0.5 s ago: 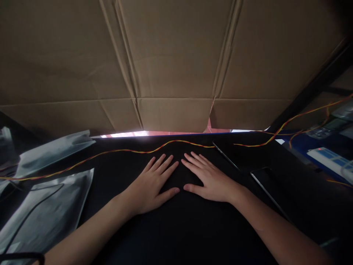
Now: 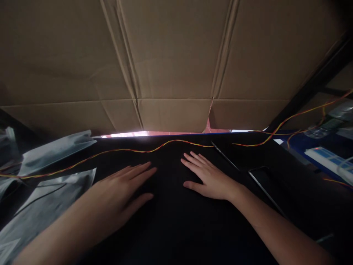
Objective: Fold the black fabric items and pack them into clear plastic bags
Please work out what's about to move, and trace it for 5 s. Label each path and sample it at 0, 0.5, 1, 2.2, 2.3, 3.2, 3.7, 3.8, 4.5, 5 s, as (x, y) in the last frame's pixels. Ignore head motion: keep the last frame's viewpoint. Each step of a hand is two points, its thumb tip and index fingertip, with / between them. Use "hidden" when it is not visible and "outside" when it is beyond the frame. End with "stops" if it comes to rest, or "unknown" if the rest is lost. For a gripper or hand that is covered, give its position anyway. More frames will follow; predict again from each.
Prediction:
translucent plastic zip bag: (44, 206) (102, 218) (157, 188) (170, 192) (172, 189) (110, 208) (76, 183) stops
black fabric item: (52, 202) (104, 211) (160, 187) (172, 188) (173, 188) (186, 181) (178, 186) (177, 185) (178, 190) (175, 195)
left hand: (150, 196)/(156, 169) (149, 236)/(148, 198) (172, 171)/(180, 163) unknown
right hand: (183, 187)/(181, 160) (183, 187)/(181, 160) (180, 206)/(180, 194) (193, 167)/(191, 171) (196, 169)/(191, 168) (208, 183)/(195, 178) (181, 186)/(176, 179) (185, 178)/(182, 174) (213, 163)/(207, 163) (199, 176)/(197, 178)

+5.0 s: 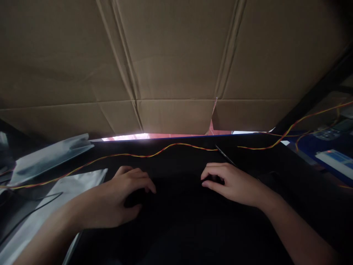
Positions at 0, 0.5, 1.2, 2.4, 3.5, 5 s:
black fabric item: (178, 206) (181, 195) (177, 197) (177, 192) (181, 200) (170, 203)
left hand: (134, 204)/(155, 196) (156, 207)/(161, 209) (157, 181)/(162, 172) (149, 171)/(160, 158) (118, 217)/(133, 204) (159, 206)/(169, 198)
right hand: (204, 185)/(202, 188) (202, 207)/(203, 211) (198, 183)/(189, 167) (203, 166)/(193, 158) (224, 199)/(228, 199) (175, 188)/(171, 188)

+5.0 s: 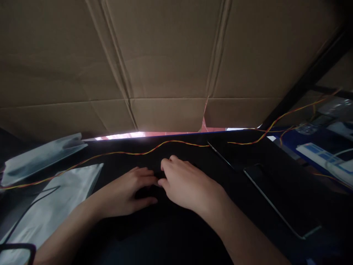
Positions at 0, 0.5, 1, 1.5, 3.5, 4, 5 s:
translucent plastic zip bag: (54, 206) (54, 206) (54, 206) (54, 206) (131, 204) (117, 206) (142, 209)
black fabric item: (163, 195) (172, 194) (174, 193) (169, 193) (173, 193) (167, 191) (152, 210)
left hand: (153, 199)/(162, 191) (155, 198)/(164, 190) (153, 172)/(156, 172) (157, 187)/(157, 185) (117, 167)/(112, 188) (132, 166)/(122, 183) (164, 175)/(164, 190)
right hand: (167, 181)/(164, 181) (193, 186)/(186, 181) (209, 178)/(217, 180) (175, 163)/(170, 167) (173, 187)/(168, 191) (176, 202)/(158, 183) (154, 233)/(150, 220)

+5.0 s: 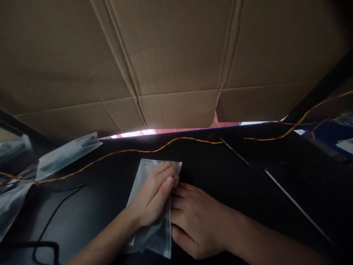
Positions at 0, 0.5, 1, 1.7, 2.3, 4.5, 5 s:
translucent plastic zip bag: (152, 210) (160, 207) (167, 216) (168, 207) (173, 216) (80, 222) (80, 222)
black fabric item: (163, 210) (160, 213) (162, 218) (169, 207) (173, 212) (84, 223) (84, 223)
left hand: (174, 176)/(174, 191) (177, 202)/(187, 170) (176, 188)/(184, 169) (170, 187)/(176, 166) (172, 184)/(172, 171) unknown
right hand: (165, 234)/(161, 220) (165, 228)/(152, 213) (172, 228)/(157, 222) (184, 205)/(179, 201) (190, 185)/(196, 184) (184, 180)/(196, 191) (184, 179)/(198, 189)

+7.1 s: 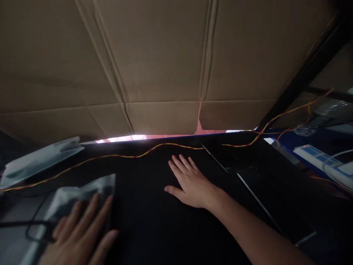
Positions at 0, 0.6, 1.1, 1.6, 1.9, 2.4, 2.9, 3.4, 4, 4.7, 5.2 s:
translucent plastic zip bag: (89, 209) (144, 184) (144, 178) (157, 200) (150, 200) (142, 199) (105, 201) (62, 203) stops
black fabric item: hidden (149, 182) (147, 171) (160, 191) (154, 199) (166, 177) (178, 181) (171, 174) (161, 188) (157, 191) (156, 196)
right hand: (163, 189)/(169, 162) (170, 203)/(167, 195) (154, 197)/(165, 203) (181, 167)/(176, 166) (180, 179)/(181, 175) (179, 175)/(189, 175) (175, 174)/(183, 166) (200, 161)/(191, 149) (218, 163)/(207, 162) (185, 157)/(185, 158) (190, 234)/(186, 231)

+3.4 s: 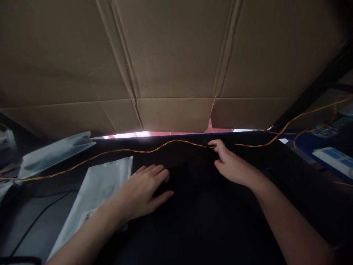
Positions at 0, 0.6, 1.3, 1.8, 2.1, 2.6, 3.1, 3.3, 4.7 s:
black fabric item: (190, 173) (181, 188) (176, 190) (176, 196) (178, 204) (174, 202) (171, 195) (169, 190) (177, 201)
left hand: (169, 191)/(165, 187) (145, 191)/(133, 189) (142, 175)/(143, 175) outside/(152, 258) (154, 232)/(151, 237) (156, 179)/(154, 181) (157, 172)/(158, 170) (150, 166)/(156, 157) (118, 225)/(129, 203)
right hand: (214, 160)/(204, 147) (234, 163)/(221, 161) (199, 156)/(199, 157) (212, 237)/(205, 232) (214, 248)/(209, 239) (189, 190)/(189, 193) (190, 167)/(181, 162) (192, 162)/(183, 154) (229, 217)/(219, 212)

